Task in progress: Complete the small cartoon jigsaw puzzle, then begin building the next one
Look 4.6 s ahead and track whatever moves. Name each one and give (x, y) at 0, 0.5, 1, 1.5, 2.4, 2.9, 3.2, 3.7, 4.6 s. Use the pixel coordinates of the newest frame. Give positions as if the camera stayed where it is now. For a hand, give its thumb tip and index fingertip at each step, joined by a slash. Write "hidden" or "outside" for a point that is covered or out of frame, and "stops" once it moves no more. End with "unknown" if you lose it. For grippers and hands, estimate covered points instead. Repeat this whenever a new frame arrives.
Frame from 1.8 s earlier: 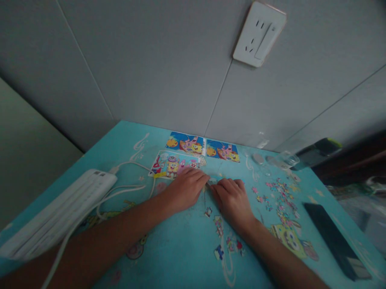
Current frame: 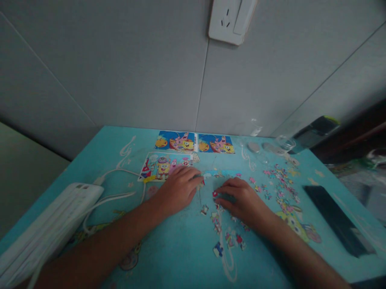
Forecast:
red and white puzzle piece: (215, 194) (213, 196) (213, 196) (208, 188) (207, 187) (205, 187) (207, 191) (204, 188) hidden
right hand: (218, 200)/(215, 194) (222, 195)/(219, 190) (223, 193)/(222, 192) (211, 188)/(210, 192) (208, 191)/(207, 188) (209, 194)/(205, 191) (214, 194)/(205, 192) (209, 194)/(206, 192) (209, 195)/(205, 192)

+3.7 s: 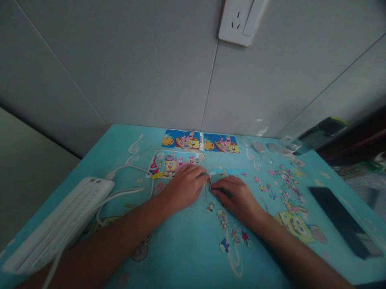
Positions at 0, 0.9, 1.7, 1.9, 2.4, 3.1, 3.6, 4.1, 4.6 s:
red and white puzzle piece: (210, 186) hidden (223, 193) (222, 194) (211, 189) stops
dark blue and white puzzle piece: (224, 246) (224, 246) (224, 246) (224, 246) (224, 246) (224, 246) (224, 244) (218, 219) (214, 199)
left hand: (202, 183)/(211, 180) (202, 183)/(210, 180) (202, 183)/(211, 179) (202, 183)/(210, 179) (203, 183)/(210, 180) (211, 189)/(211, 179) stops
right hand: (215, 192)/(211, 190) (214, 193)/(210, 190) (224, 198)/(224, 193) (223, 198)/(223, 194) (215, 196)/(211, 191) (230, 195)/(222, 192) (225, 255)/(229, 249) (225, 225)/(222, 229) (219, 208)/(214, 205)

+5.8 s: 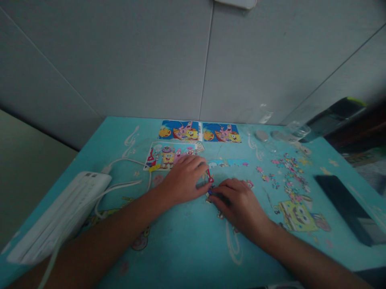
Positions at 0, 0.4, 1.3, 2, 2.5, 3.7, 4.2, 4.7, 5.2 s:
pale multicolored puzzle piece: (209, 200) (209, 200) (211, 208) (212, 222) stops
right hand: (212, 199)/(212, 195) (219, 192)/(214, 190) (218, 219)/(211, 216) (226, 195)/(217, 192) (207, 180)/(197, 178) (243, 175)/(237, 172) (262, 167)/(257, 164) (250, 182)/(243, 180) (255, 234)/(247, 229)

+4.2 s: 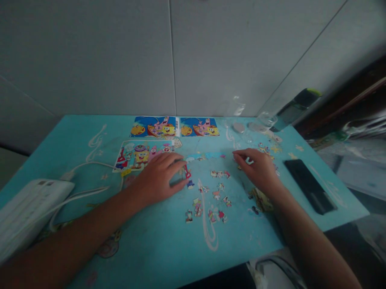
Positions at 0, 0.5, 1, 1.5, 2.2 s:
puzzle piece with a red patch: (222, 216) (222, 216) (222, 216) (208, 196) (197, 182)
right hand: (236, 157)/(232, 155) (225, 173)/(219, 171) (228, 220)/(220, 217) (211, 198)/(209, 199) (199, 181)/(195, 182)

